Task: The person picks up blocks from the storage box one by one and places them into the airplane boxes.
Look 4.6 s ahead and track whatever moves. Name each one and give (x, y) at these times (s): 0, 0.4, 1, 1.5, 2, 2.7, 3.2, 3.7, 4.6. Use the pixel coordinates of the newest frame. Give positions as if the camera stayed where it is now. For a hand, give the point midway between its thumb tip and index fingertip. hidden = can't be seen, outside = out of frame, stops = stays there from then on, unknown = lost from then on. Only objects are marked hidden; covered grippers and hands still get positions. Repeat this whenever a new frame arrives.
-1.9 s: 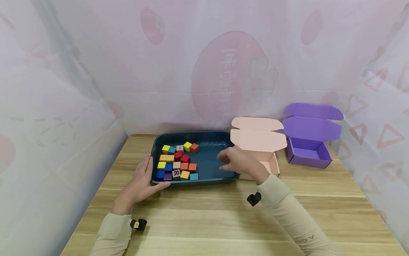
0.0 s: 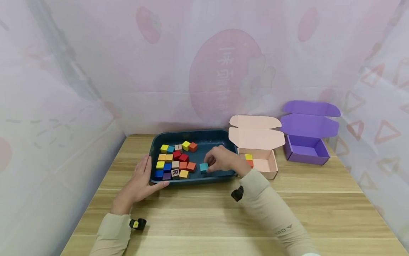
teal block: (204, 168) (225, 158) (252, 162) (252, 167) stops
right hand: (200, 168) (222, 160) (248, 162) (249, 167) (252, 169) (245, 160) (206, 161) (188, 168) (194, 163)

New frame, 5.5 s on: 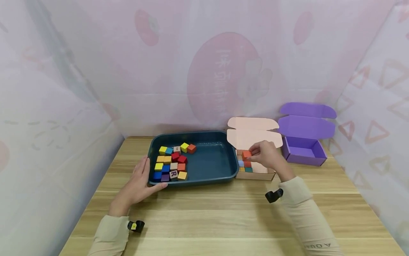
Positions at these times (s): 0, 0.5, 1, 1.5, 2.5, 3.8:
orange-red block: (247, 155) (256, 159) stops
right hand: (242, 156) (250, 161) (248, 162) (250, 162) (192, 162) unknown

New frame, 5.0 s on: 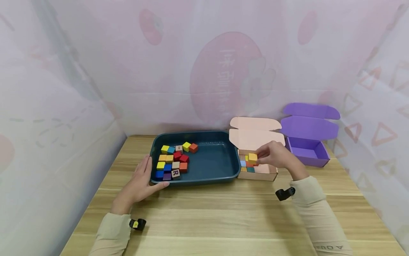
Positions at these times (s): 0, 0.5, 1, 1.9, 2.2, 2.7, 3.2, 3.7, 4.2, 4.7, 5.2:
orange-red block: (183, 167) (183, 167) (183, 167) (183, 167) (183, 167) (183, 167) (183, 167) (183, 167) (193, 164) (220, 159) (252, 161)
right hand: (249, 159) (255, 165) (254, 167) (245, 159) (226, 158) (197, 164) (182, 167) (180, 166) (191, 163) (217, 159) (248, 161)

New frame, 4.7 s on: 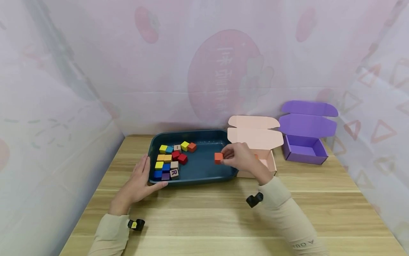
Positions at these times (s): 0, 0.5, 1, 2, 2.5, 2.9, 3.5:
orange-red block: (219, 158) (251, 160) (258, 165) (256, 168) stops
right hand: (215, 158) (247, 160) (254, 165) (257, 169) (253, 167) (227, 154) unknown

